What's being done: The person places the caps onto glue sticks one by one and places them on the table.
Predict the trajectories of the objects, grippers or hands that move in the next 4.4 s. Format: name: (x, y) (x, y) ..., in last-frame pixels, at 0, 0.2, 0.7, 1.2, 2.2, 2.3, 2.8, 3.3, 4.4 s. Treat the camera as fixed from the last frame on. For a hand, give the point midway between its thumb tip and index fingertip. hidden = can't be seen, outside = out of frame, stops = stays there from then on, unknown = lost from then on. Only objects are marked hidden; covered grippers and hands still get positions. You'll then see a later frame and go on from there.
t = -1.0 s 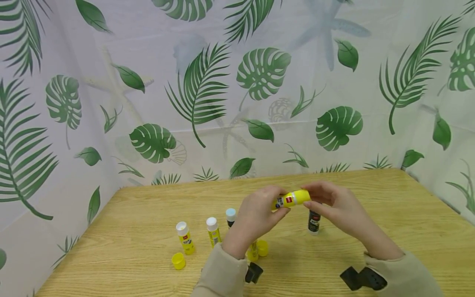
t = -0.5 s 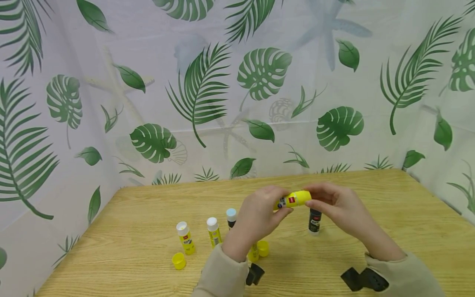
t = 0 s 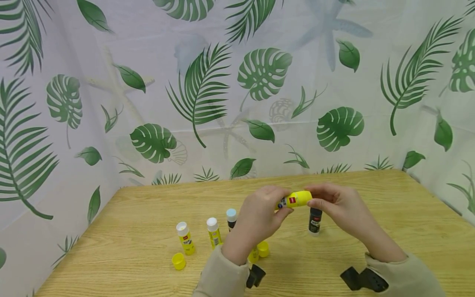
large yellow glue stick: (288, 201) (287, 200) (285, 194) (288, 198) (302, 202) (308, 201) (329, 197) (338, 195) (335, 215)
large yellow cap: (304, 198) (303, 196) (300, 189) (302, 188) (316, 189) (321, 188) (344, 185) (352, 182) (339, 201)
left hand: (295, 198) (294, 196) (292, 191) (293, 194) (288, 208) (286, 209) (284, 210) (283, 213) (284, 217)
right hand: (308, 192) (306, 190) (304, 184) (304, 183) (312, 184) (317, 183) (337, 180) (345, 177) (332, 195)

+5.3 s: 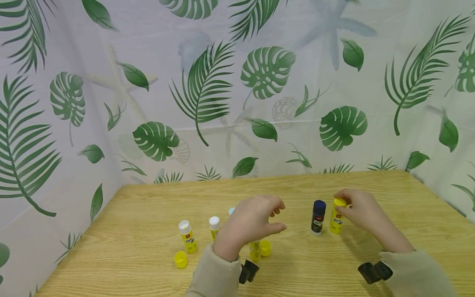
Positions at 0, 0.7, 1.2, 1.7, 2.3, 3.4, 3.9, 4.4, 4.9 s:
left hand: (288, 215) (288, 215) (288, 215) (288, 215) (288, 215) (284, 213) (273, 217) (266, 223) (263, 227)

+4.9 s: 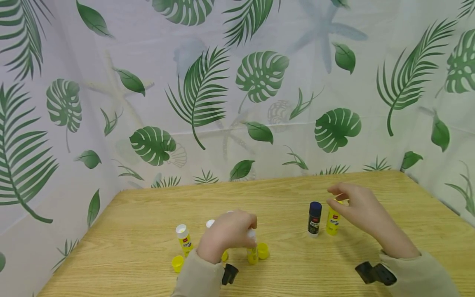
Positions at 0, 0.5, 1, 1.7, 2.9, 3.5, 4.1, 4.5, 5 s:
small yellow glue stick: (252, 248) (252, 249) (252, 249) (249, 238) (251, 207) (249, 202) (252, 203) stops
left hand: (260, 229) (260, 235) (259, 237) (256, 233) (261, 202) (260, 198) (262, 198) stops
right hand: (326, 193) (325, 193) (325, 193) (324, 194) (292, 188) (276, 210) (266, 230) (265, 240) (265, 245)

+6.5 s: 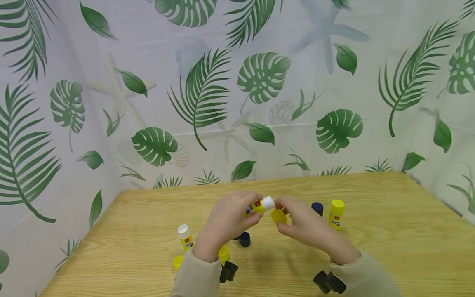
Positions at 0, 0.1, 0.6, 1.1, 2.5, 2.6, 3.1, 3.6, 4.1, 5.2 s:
small yellow cap: (278, 216) (279, 215) (279, 208) (278, 209) (275, 207) stops
right hand: (279, 211) (279, 208) (280, 202) (279, 204) (278, 202) (277, 203) (277, 202) (279, 201) stops

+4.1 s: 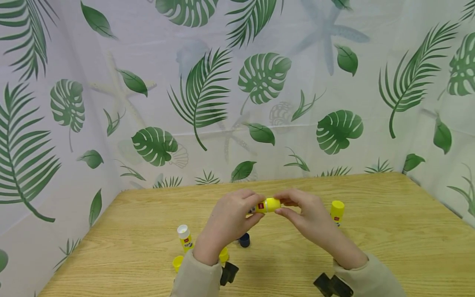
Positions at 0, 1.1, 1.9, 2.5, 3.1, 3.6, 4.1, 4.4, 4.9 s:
small yellow glue stick: (258, 207) (260, 207) (266, 195) (270, 197) (277, 200) (280, 209) (282, 222) stops
small yellow cap: (273, 205) (274, 204) (281, 185) (283, 187) (287, 187) (284, 196) (283, 206) (281, 210) (281, 209)
left hand: (270, 203) (271, 202) (278, 189) (279, 194) (265, 198) (263, 200) stops
right hand: (279, 200) (279, 199) (284, 181) (283, 184) (286, 184) (283, 192) (283, 201) (281, 204) (281, 205)

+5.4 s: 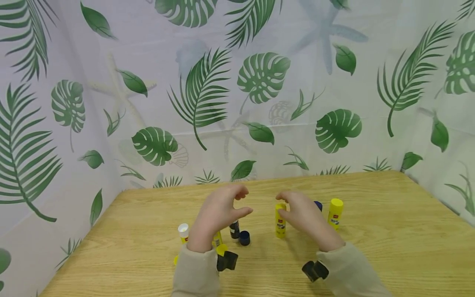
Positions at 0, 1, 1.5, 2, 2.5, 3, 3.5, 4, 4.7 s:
dark glue stick with pale blue tip: (235, 229) (235, 229) (235, 225) (230, 195) (228, 180) (227, 183) (222, 182) (225, 184) (227, 186)
left hand: (257, 199) (246, 211) (243, 214) (242, 193) (234, 171) (236, 175) (237, 178) (243, 180) (242, 185)
right hand: (281, 200) (276, 198) (274, 199) (261, 206) (244, 217) (245, 224) (247, 231) stops

